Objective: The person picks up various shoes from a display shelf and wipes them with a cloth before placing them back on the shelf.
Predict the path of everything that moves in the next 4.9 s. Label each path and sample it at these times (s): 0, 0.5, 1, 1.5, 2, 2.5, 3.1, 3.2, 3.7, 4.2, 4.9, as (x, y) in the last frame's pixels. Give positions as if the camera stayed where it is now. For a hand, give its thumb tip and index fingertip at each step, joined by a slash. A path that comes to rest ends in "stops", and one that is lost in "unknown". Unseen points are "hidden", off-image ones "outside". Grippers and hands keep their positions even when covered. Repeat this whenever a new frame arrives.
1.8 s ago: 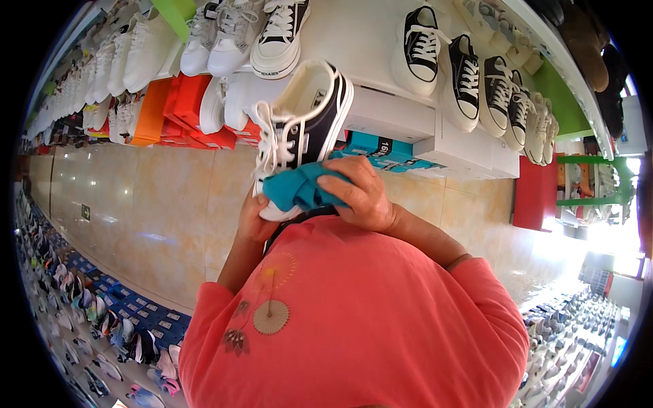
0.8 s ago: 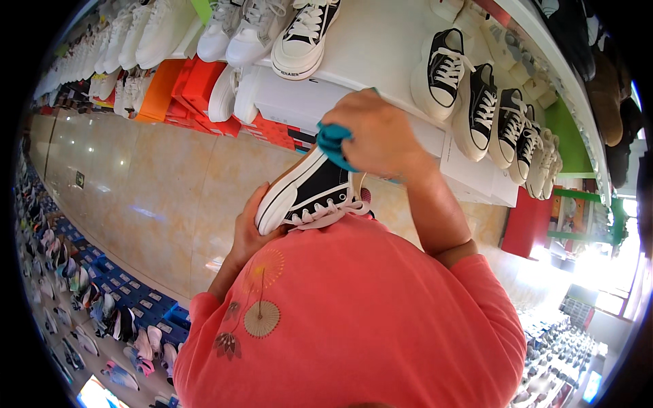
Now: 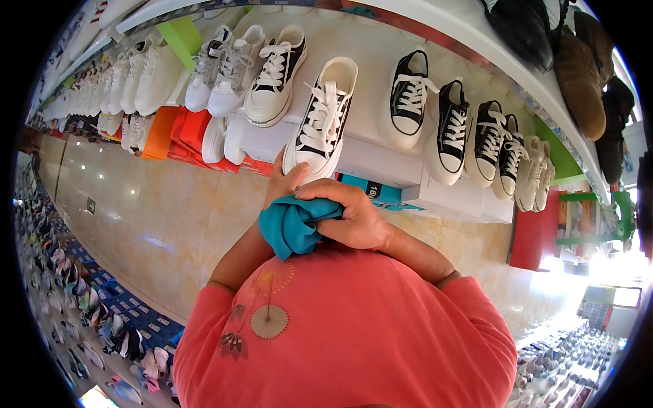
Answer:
teal cloth: (292, 223) (343, 187) (363, 137) (315, 140) (326, 182) (342, 181) (331, 190) (331, 194) (332, 207) (336, 205) (354, 208)
black and white sneaker with striped sole: (321, 120) (327, 116) (336, 133) (326, 101) (324, 115) (320, 113) (297, 127) (296, 127) (313, 86) (314, 84) (317, 83)
left hand: (301, 162)/(302, 144) (275, 149)/(321, 136) (291, 152)/(330, 145) (313, 163)/(319, 147) (295, 149)/(337, 149) (284, 135)/(335, 127) (269, 167)/(293, 154) (281, 171)/(295, 154) (302, 120)/(310, 119) (306, 128)/(312, 126) (299, 126)/(303, 128)
right hand: (325, 224)/(300, 197) (362, 192)/(357, 166) (369, 147)/(376, 126) (339, 159)/(338, 131) (341, 211)/(338, 188) (358, 201)/(361, 188) (349, 203)/(351, 182) (347, 208)/(350, 187) (347, 217)/(349, 196) (351, 215)/(352, 195) (371, 217)/(371, 198)

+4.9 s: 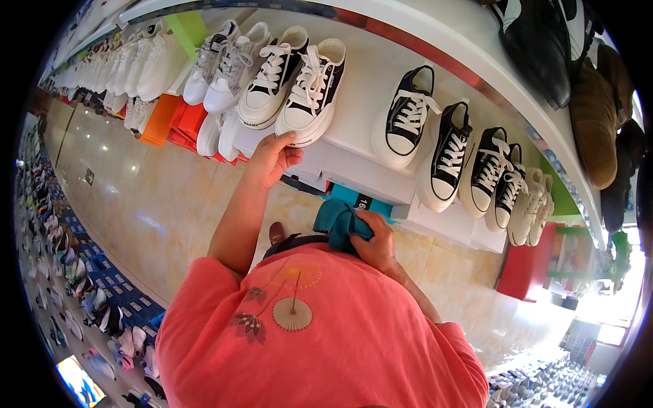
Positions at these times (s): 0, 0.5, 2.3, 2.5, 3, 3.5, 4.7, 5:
teal cloth: (338, 222) (339, 231) (359, 225) (362, 217) (403, 151) (381, 182) (369, 204) (373, 203)
black platform sneaker: (407, 115) (407, 115) (370, 142) (370, 155) (341, 208) (344, 232) (395, 153) (400, 148)
left hand: (291, 133)/(296, 134) (291, 128)/(297, 129) (320, 192)/(341, 191) (315, 217)/(334, 211) (314, 262)/(305, 218) (315, 263)/(301, 224) (339, 214)/(354, 195) (355, 219)/(364, 196)
right hand: (354, 234)/(356, 215) (355, 239)/(357, 219) (381, 235)/(395, 218) (381, 222)/(394, 205) (410, 147)/(419, 127) (402, 185)/(385, 168) (375, 225)/(378, 201) (377, 232)/(370, 207)

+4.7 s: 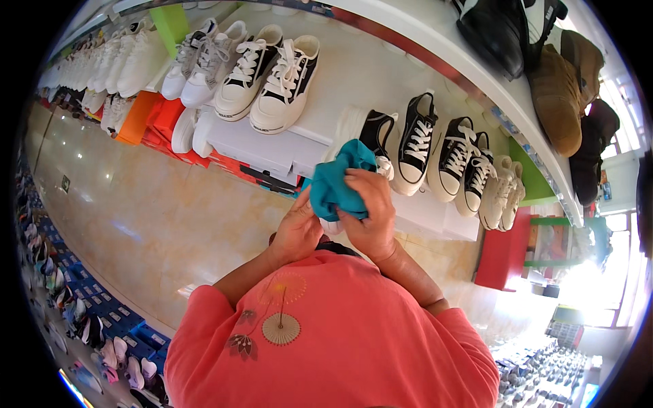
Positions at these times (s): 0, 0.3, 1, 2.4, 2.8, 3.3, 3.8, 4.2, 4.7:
teal cloth: (339, 184) (342, 181) (350, 211) (338, 213) (336, 211) (329, 209) (341, 207) (391, 220) (406, 247)
black platform sneaker: (362, 138) (368, 133) (365, 151) (331, 106) (332, 108) (333, 105) stops
left hand: (310, 198)/(324, 181) (326, 202)/(334, 182) (317, 194)/(352, 194) (304, 135)/(321, 126) (313, 138)/(319, 139) (313, 135)/(318, 132) (303, 150)/(315, 155) (389, 166)/(392, 180) (380, 171)/(385, 167)
right hand: (346, 206)/(347, 179) (348, 211)/(340, 183) (352, 255)/(345, 242) (348, 220)/(350, 199) (344, 218)/(346, 197) (336, 215)/(338, 194) (353, 219)/(352, 195) (412, 226)/(403, 201) (416, 262)/(402, 224)

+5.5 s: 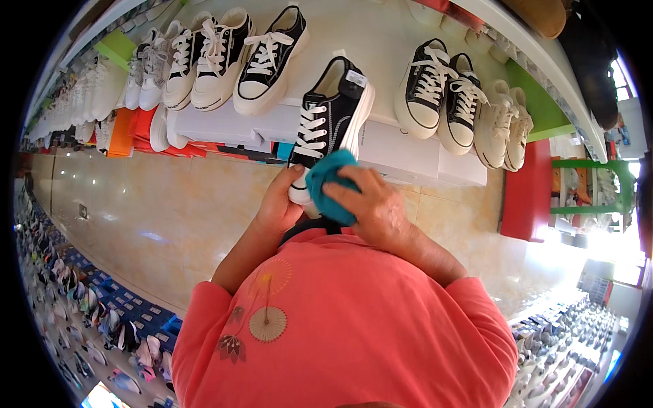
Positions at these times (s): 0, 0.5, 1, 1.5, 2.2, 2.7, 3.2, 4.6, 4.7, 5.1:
teal cloth: (331, 186) (358, 182) (375, 180) (351, 112) (370, 130) (368, 186) (350, 204) (369, 172) (366, 176) (356, 193)
black platform sneaker with tag: (329, 122) (331, 132) (336, 143) (336, 177) (332, 187) (344, 138) (338, 106) (334, 94) (332, 90) (325, 89)
left hand: (294, 168)/(309, 160) (275, 152)/(313, 149) (290, 173)/(327, 154) (317, 223)/(301, 173) (283, 237)/(286, 182) (298, 198)/(321, 165) (301, 146)/(334, 134) (282, 125)/(328, 109) (284, 117)/(330, 103) (266, 115)/(312, 104)
right hand: (356, 209)/(331, 187) (361, 196)/(362, 167) (383, 193)/(380, 167) (380, 136)/(361, 109) (393, 144)/(383, 119) (367, 168)/(361, 145) (360, 225)/(351, 202) (388, 190)/(376, 170) (388, 194)/(376, 179) (381, 201)/(365, 188)

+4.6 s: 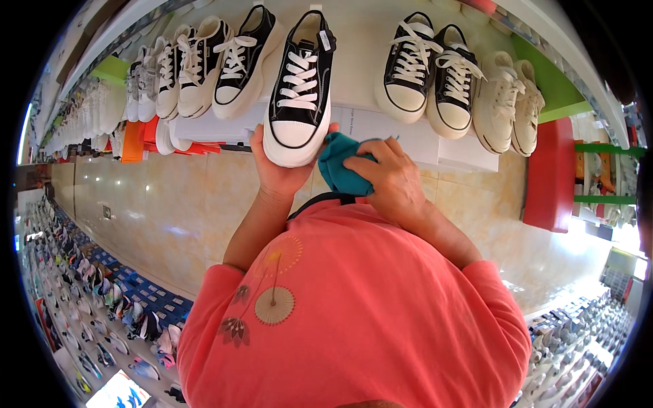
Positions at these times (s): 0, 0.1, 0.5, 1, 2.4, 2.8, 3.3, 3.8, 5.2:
teal cloth: (345, 165) (343, 170) (337, 188) (330, 196) (329, 158) (383, 150) (419, 158) (426, 170) (399, 159)
black platform sneaker with tag: (300, 89) (297, 86) (297, 84) (295, 70) (288, 61) stops
black canvas sneaker with white laces: (408, 66) (408, 66) (408, 66) (408, 66) (408, 66) (408, 66) (408, 66) (398, 65) (386, 107)
left hand: (254, 126)/(300, 104) (254, 119)/(302, 97) (243, 117)/(290, 100) (277, 114)/(291, 100) (321, 164)/(316, 148) (370, 180)/(382, 158) (379, 120)/(371, 116) (356, 90)/(359, 89) (335, 122)/(375, 114)
right hand: (370, 183)/(350, 164) (369, 188)/(352, 173) (365, 194)/(345, 182) (352, 203)/(336, 192) (340, 171)/(347, 152) (386, 166)/(377, 139) (427, 152)/(411, 152) (433, 164)/(417, 160) (408, 174)/(405, 146)

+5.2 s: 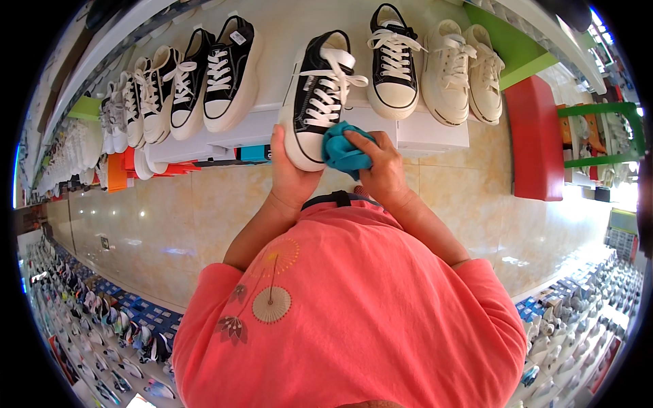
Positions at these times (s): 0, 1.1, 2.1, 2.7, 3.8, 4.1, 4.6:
teal cloth: (345, 149) (316, 100) (375, 109) (272, 227) (299, 123) (274, 153) (310, 192)
black canvas sneaker with white laces: (318, 100) (284, 137) (316, 165) (320, 154) (299, 149) (312, 115) (291, 122)
left hand: (275, 124)/(314, 109) (260, 183)/(284, 168) (292, 217)/(275, 173) (287, 215)/(268, 185) (261, 158)/(295, 142) (274, 160)/(300, 140) (249, 159)/(296, 135)
right hand: (359, 162)/(347, 134) (320, 107)/(325, 77) (368, 117)/(367, 91) (293, 223)/(268, 218) (313, 129)/(289, 107) (293, 161)/(269, 145) (325, 204)/(307, 197)

